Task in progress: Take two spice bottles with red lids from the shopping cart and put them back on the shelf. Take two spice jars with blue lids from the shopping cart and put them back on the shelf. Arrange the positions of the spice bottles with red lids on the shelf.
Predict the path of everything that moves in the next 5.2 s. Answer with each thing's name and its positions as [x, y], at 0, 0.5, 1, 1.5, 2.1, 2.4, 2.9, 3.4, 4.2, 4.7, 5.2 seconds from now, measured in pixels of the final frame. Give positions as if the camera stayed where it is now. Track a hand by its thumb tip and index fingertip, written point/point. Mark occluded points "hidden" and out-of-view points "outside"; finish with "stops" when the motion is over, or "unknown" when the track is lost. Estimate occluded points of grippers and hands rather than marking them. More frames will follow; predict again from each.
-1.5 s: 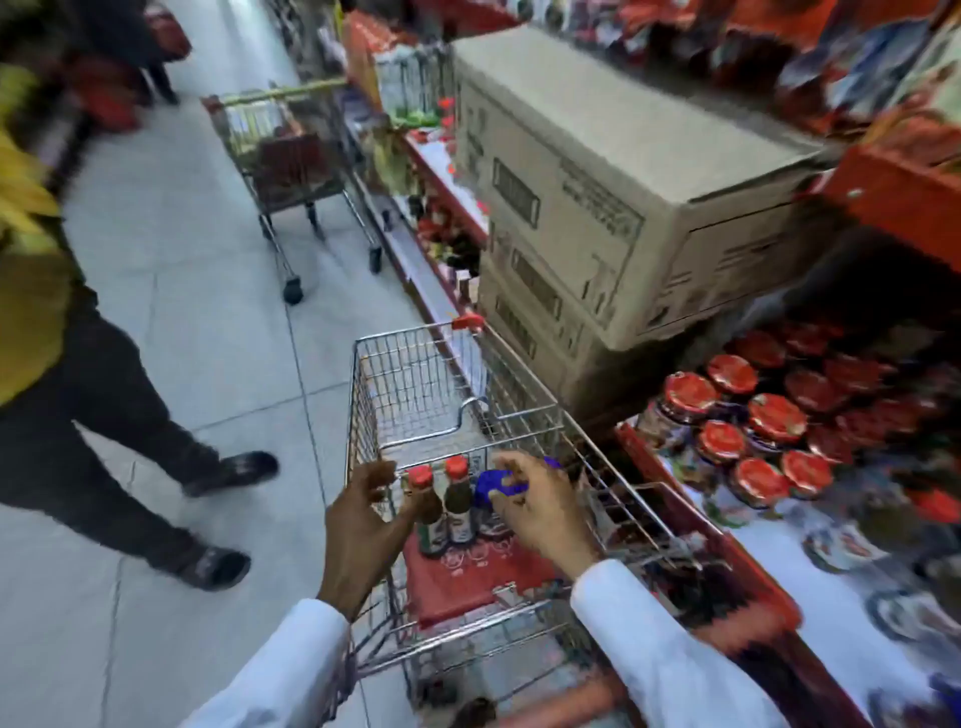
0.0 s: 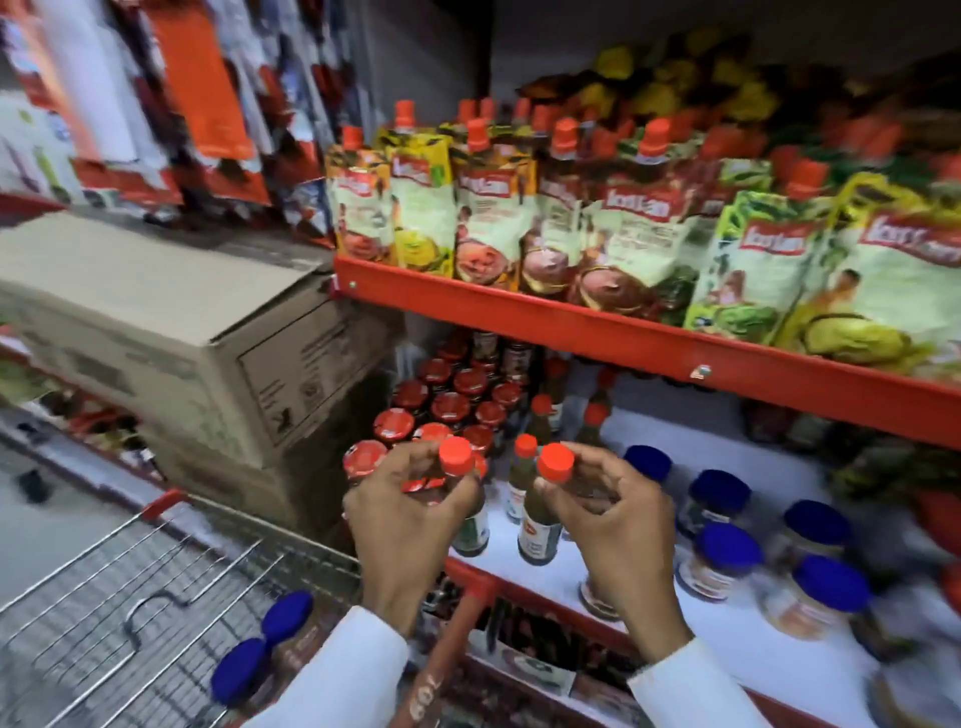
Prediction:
small sauce bottle with red cap: [464, 498] [512, 503] stops
small sauce bottle with red cap: [545, 504] [563, 522] stops
dark spice jar with blue lid: [249, 680] [249, 680] [249, 680] [249, 680] [250, 682] [250, 674] [384, 549] [708, 580] [731, 611] stops
tan spice jar with blue lid: [297, 630] [297, 630] [297, 630] [297, 630] [294, 631] [297, 615] [486, 534] [839, 623] [813, 641] stops
left hand: [473, 478]/[454, 455] [525, 492]/[512, 471] [514, 505]/[493, 466] [242, 662]/[221, 671] [262, 680]/[227, 677] [262, 682]/[219, 672] [415, 585]/[372, 541] [765, 622]/[707, 557] [772, 639]/[726, 578] [536, 529]/[530, 519] [531, 501]/[508, 486]
right hand: [540, 484]/[554, 447] [561, 505]/[572, 483] [548, 520]/[577, 475] [342, 605]/[335, 561] [291, 656]/[285, 608] [284, 651]/[289, 595] [469, 577]/[483, 503] [835, 651]/[866, 595] [829, 666]/[863, 616] [636, 549]/[652, 512] [547, 506]/[567, 501]

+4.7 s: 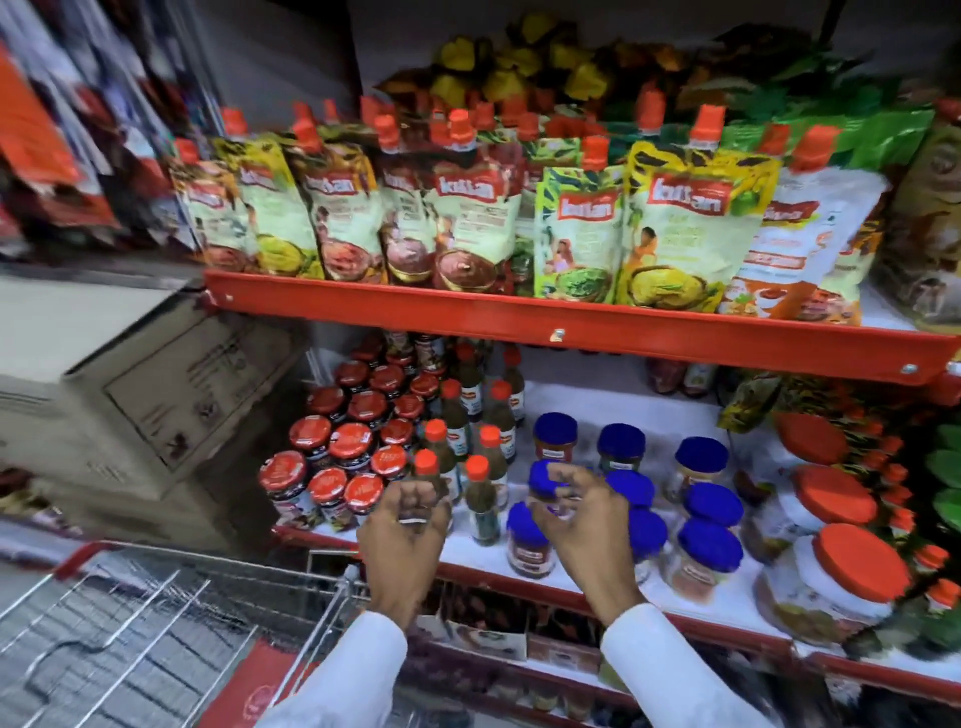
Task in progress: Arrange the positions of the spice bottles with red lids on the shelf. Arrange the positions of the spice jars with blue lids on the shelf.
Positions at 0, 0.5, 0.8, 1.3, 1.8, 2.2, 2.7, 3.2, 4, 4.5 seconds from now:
left hand: [443, 505]/[434, 496] [443, 480]/[420, 470] [431, 489]/[429, 474] [442, 490]/[426, 477] [435, 491]/[430, 474] [436, 491]/[427, 472] [508, 517]/[506, 507] [624, 566]/[623, 537] [602, 567]/[613, 520] [693, 561]/[698, 530]
right hand: [536, 506]/[547, 470] [458, 482]/[476, 475] [469, 490]/[474, 475] [459, 494]/[471, 483] [459, 491]/[469, 485] [457, 493]/[467, 483] [643, 554]/[643, 518] [675, 551]/[644, 522] [673, 577]/[664, 544] [735, 578]/[732, 536]

